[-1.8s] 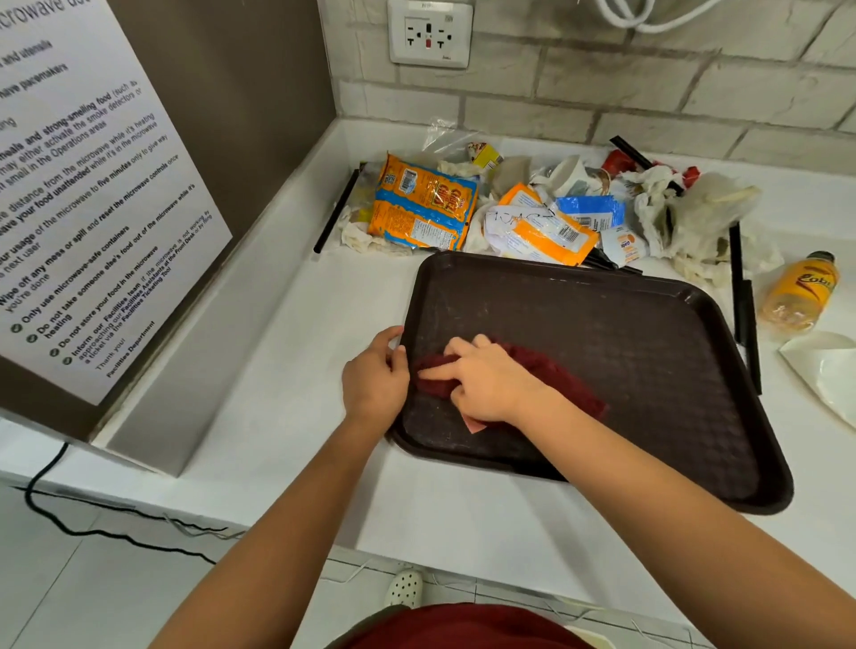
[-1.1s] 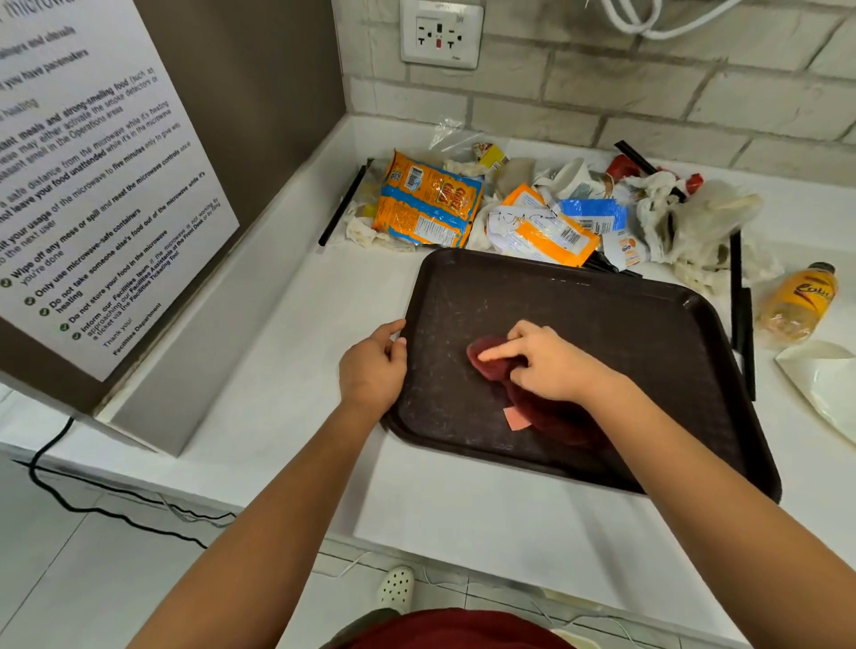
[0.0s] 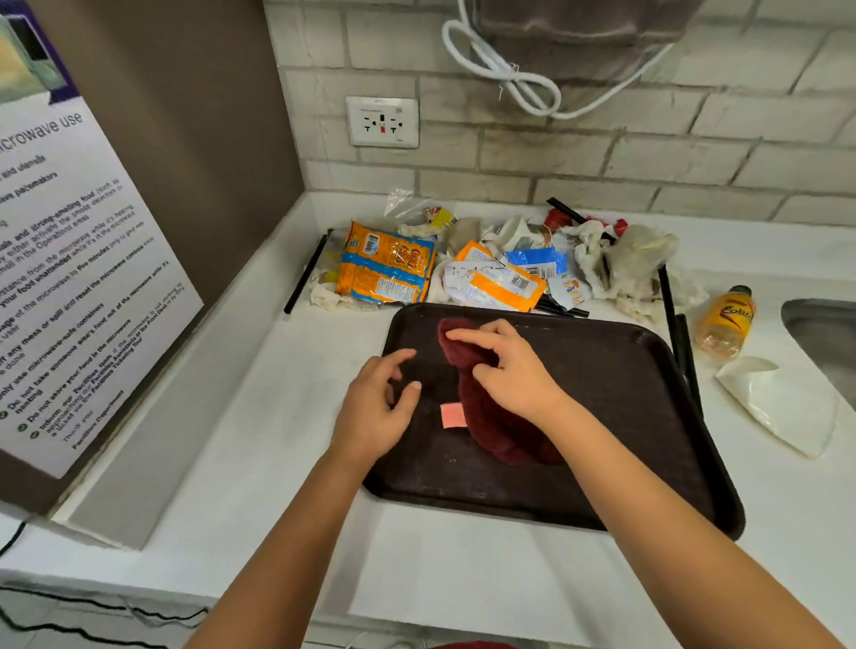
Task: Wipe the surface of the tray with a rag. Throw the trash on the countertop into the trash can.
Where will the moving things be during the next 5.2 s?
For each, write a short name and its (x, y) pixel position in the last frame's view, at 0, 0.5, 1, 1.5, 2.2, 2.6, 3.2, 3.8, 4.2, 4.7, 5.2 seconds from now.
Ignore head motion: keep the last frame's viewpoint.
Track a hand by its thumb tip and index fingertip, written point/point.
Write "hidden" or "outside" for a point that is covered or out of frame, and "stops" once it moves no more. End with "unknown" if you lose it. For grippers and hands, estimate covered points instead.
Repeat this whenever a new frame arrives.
dark red rag: (488, 408) (511, 401) (569, 386) (722, 407) (739, 459) outside (848, 554) (831, 537) stops
dark brown tray: (551, 415) (539, 417) (539, 417) (539, 417) (539, 417) (539, 417) (539, 417) (539, 417) (541, 415) (523, 417) (424, 437)
left hand: (424, 383)/(417, 343) (506, 392)/(512, 370) (556, 374)/(560, 356) (709, 417)/(659, 374) (753, 416)/(765, 422) (837, 548)/(812, 507) (815, 555)/(827, 526) (603, 442)/(607, 417) (384, 407)/(376, 379) (347, 418)/(343, 381) (240, 461)/(236, 414)
right hand: (482, 365)/(448, 328) (528, 351)/(529, 314) (641, 344)/(641, 334) (770, 327)/(780, 312) (798, 454)/(783, 415) outside outside (761, 462)/(754, 438) (706, 465)/(708, 440) (715, 475)/(715, 441) (599, 482)/(598, 438)

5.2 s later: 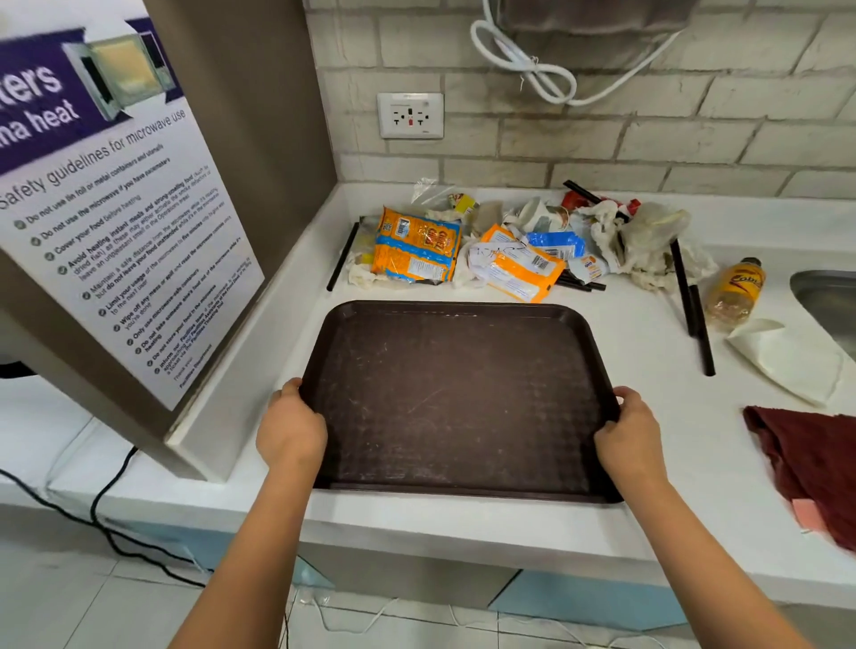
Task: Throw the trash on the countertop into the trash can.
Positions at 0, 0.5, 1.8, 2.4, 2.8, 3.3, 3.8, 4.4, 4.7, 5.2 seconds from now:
dark brown tray: (457, 396) (442, 390) (427, 382) (415, 371) stops
plastic bottle with orange label: (734, 293) (734, 293) (734, 293) (734, 293) (734, 293) (734, 287) (732, 293) (742, 282) (745, 260) (716, 279)
orange and white packet: (519, 264) (519, 264) (519, 264) (519, 264) (519, 264) (527, 275) (521, 285) (524, 280) (561, 235) (562, 191)
crumpled white paper with scribbles: (487, 258) (487, 258) (487, 258) (487, 258) (487, 258) (483, 262) (479, 265) (468, 262) (519, 283) (601, 317)
left hand: (299, 414)/(293, 376) (343, 386)/(337, 367) (326, 379)/(319, 360) (412, 353)/(416, 340) (475, 308)/(477, 292) (510, 245)/(520, 231) (542, 273)/(561, 251) (551, 259)/(552, 249) (569, 201)/(568, 187) (535, 184)/(532, 179)
right hand: (617, 426)/(616, 390) (587, 426)/(590, 403) (566, 420)/(570, 396) (616, 406)/(618, 385) (683, 354)/(685, 333) (743, 277)/(756, 266) (718, 274)/(762, 271) (718, 277)/(763, 253) (726, 252)/(779, 234) (707, 273)/(754, 253)

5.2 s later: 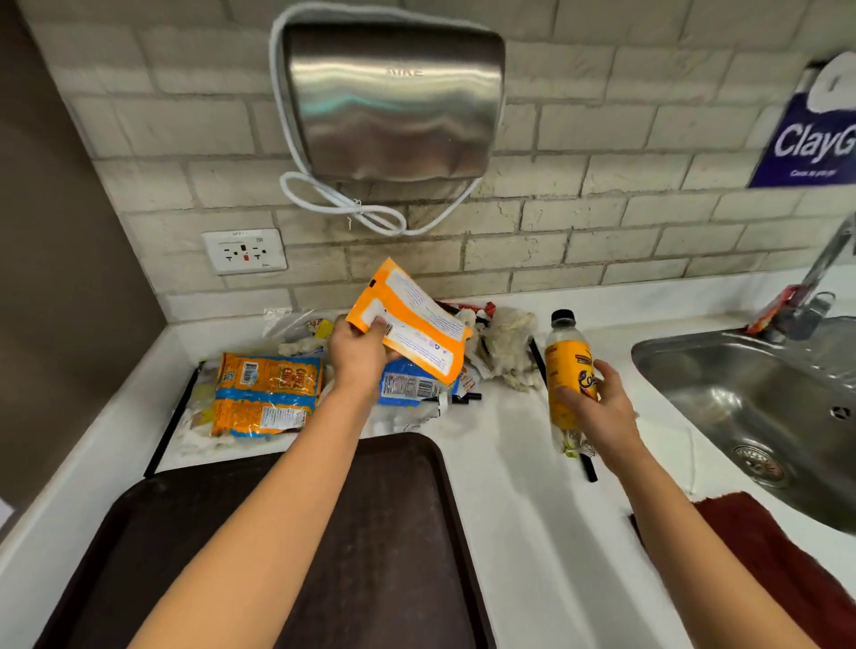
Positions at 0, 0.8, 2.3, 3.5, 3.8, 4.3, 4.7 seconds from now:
plastic bottle with orange label: (571, 383) (573, 468) (567, 463) outside outside outside outside
orange and white packet: (411, 321) (438, 375) (437, 399) outside outside outside outside
left hand: (379, 323)/(374, 319) (409, 395)/(400, 388) (405, 418)/(394, 404) outside outside outside outside
right hand: (560, 391)/(593, 361) (572, 508)/(547, 466) (565, 480)/(559, 470) outside outside outside outside

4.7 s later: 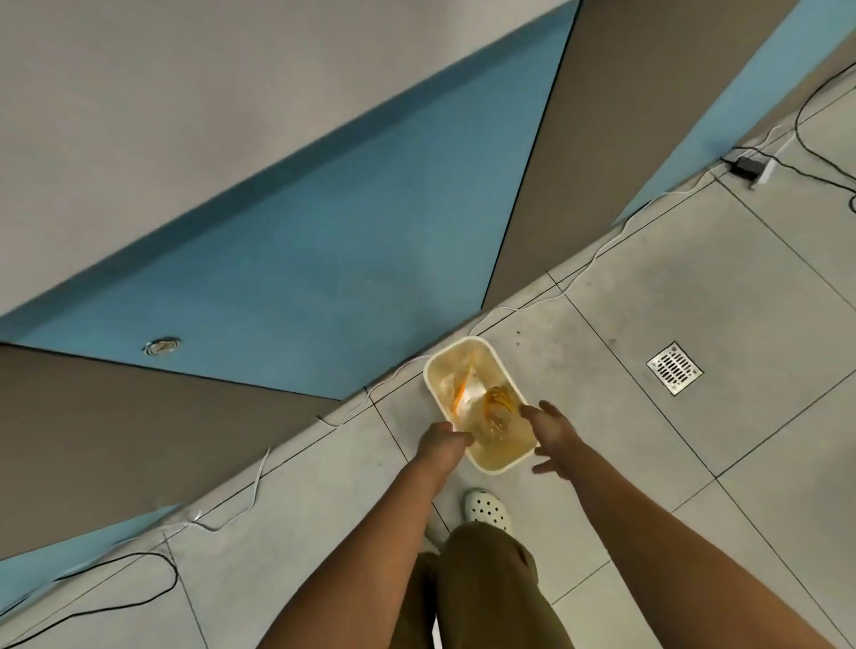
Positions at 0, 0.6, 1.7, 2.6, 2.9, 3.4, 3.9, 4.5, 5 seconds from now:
crumpled white paper with scribbles: outside outside outside outside outside outside hidden (381, 421) (444, 436)
black straw: outside outside outside outside outside hidden hidden (560, 412) (544, 461)
left hand: (470, 435)/(457, 426) (419, 435)/(431, 419) unknown
right hand: (518, 411)/(527, 407) (539, 434)/(521, 411) unknown

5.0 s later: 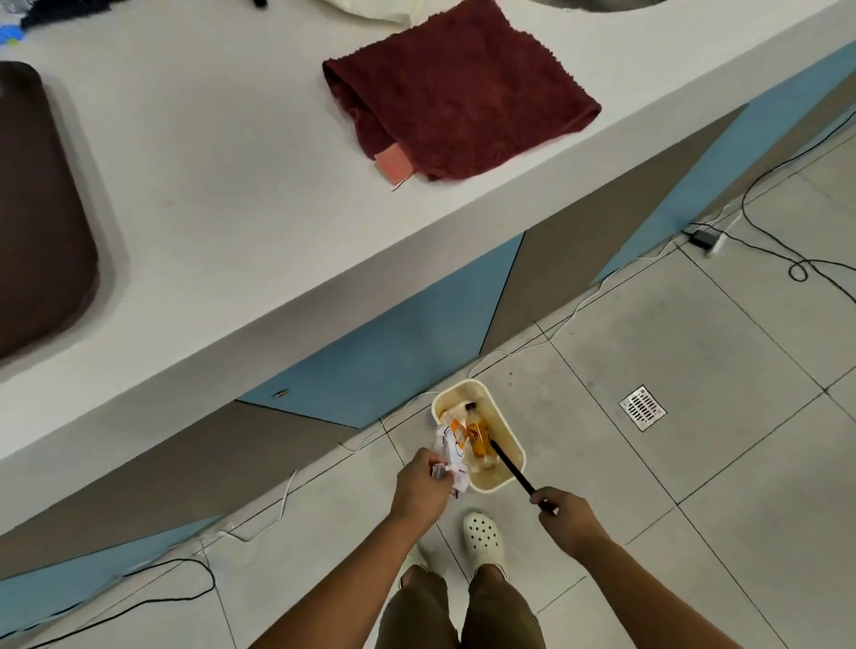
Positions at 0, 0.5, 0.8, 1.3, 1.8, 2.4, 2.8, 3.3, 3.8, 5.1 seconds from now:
crumpled white paper with scribbles: (451, 455) (477, 438) (464, 414) stops
black straw: (519, 475) (497, 455) (490, 441) (477, 461) stops
black straw: outside outside outside outside outside outside outside outside outside (430, 442)
flattened white paper cup: (374, 8) (374, 8) (374, 8) (374, 8) (374, 8) (374, 8) (374, 8) (377, 8) outside (572, 371)
left hand: (449, 470)/(444, 464) (469, 437)/(469, 433) (466, 436)/(464, 423) (451, 449)/(458, 437) (408, 268)/(417, 245) (190, 65)/(199, 44) outside outside outside (420, 524)/(420, 476)
right hand: (550, 514)/(531, 504) (511, 473)/(499, 468) (502, 454)/(502, 438) (506, 468)/(492, 451) (476, 245)/(449, 223) (396, 21)/(361, 4) outside (369, 21)/outside outside (627, 394)/(635, 365)

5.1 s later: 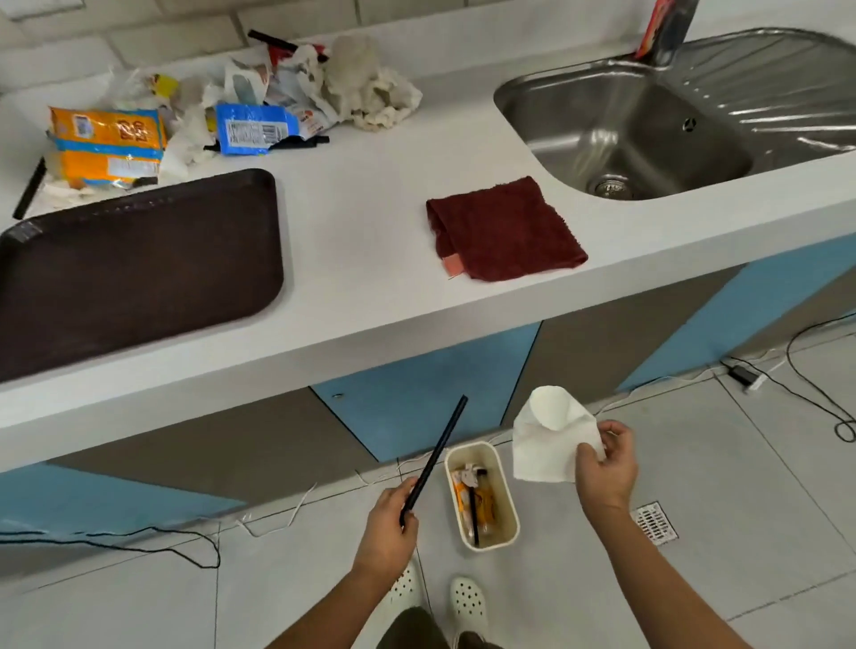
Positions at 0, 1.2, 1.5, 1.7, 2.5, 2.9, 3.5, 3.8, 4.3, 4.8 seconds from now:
black straw: (433, 459) (470, 478) (463, 486) (463, 486) (463, 486) hidden hidden hidden hidden hidden
flattened white paper cup: (554, 435) (479, 481) (479, 481) (479, 481) (479, 481) hidden hidden hidden hidden hidden
blue wrapper: (257, 128) (257, 128) (257, 128) (257, 128) (257, 128) (257, 128) (257, 128) (260, 124) (269, 153) (240, 116)
crumpled translucent plastic: (352, 70) (352, 70) (352, 70) (352, 70) (352, 70) (352, 70) (352, 70) (352, 70) (344, 31) (330, 24)
left hand: (410, 514)/(420, 480) (464, 499)/(461, 499) (447, 498)/(451, 496) (452, 473)/(459, 468) (341, 269)/(348, 253) (256, 183)/(262, 170) (239, 117)/(245, 99) (253, 119)/(269, 87) (270, 161)/(269, 131) (221, 88)/(227, 86)
right hand: (582, 454)/(592, 434) (505, 506)/(508, 487) (501, 518)/(496, 502) (490, 494)/(487, 475) (443, 256)/(430, 241) (400, 191)/(387, 178) (344, 68)/(344, 58) (342, 87)/(333, 38) (353, 38)/(347, 21) (342, 52)/(332, 25)

